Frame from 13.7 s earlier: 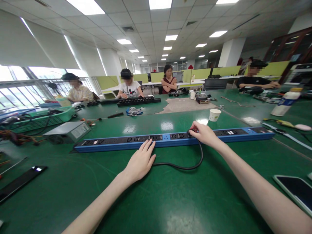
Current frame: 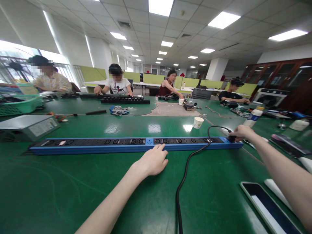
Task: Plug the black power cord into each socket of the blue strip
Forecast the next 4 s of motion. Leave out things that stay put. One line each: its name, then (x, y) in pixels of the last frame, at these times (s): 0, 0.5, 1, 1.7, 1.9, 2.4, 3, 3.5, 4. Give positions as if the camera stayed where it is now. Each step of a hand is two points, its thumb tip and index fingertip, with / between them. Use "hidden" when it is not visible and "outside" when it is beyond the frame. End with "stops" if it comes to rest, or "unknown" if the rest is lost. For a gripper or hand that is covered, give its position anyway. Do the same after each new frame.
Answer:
black power cord with plug: hidden hidden (232, 137) (239, 137) (239, 136) (238, 136) (239, 137) (236, 136) (239, 132)

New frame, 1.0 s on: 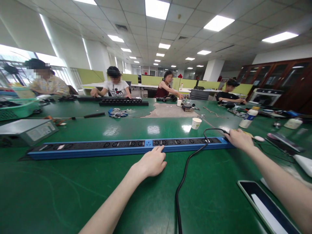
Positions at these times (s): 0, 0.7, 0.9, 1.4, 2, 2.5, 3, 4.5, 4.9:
black power cord with plug: (228, 136) (235, 136) (235, 136) (234, 136) (235, 137) (232, 136) (235, 132) (166, 102) (95, 94)
left hand: (167, 163)/(164, 162) (166, 163)/(164, 162) (166, 162)/(164, 162) (167, 161)/(165, 160) (166, 160)/(165, 159) (166, 161)/(165, 159) (166, 162)/(165, 159) (110, 182)/(109, 185) (105, 161)/(121, 170)
right hand: (225, 134)/(232, 136) (233, 132)/(238, 136) (234, 132)/(239, 135) (234, 132)/(238, 135) (234, 133)/(238, 136) (231, 133)/(236, 136) (233, 129)/(238, 132) (169, 102)/(174, 96) (107, 95)/(115, 94)

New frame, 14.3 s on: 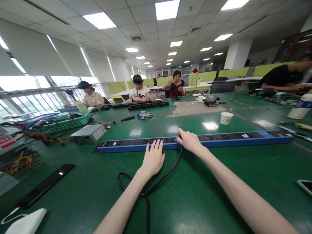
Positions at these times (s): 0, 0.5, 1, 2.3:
black power cord with plug: (180, 137) (182, 138) (212, 121) (208, 135)
left hand: (165, 154)/(164, 141) (164, 156)/(165, 142) (171, 156)/(169, 147) (186, 147)/(188, 137)
right hand: (180, 137)/(180, 135) (181, 137)/(182, 136) (214, 119)/(216, 117) (209, 133)/(209, 132)

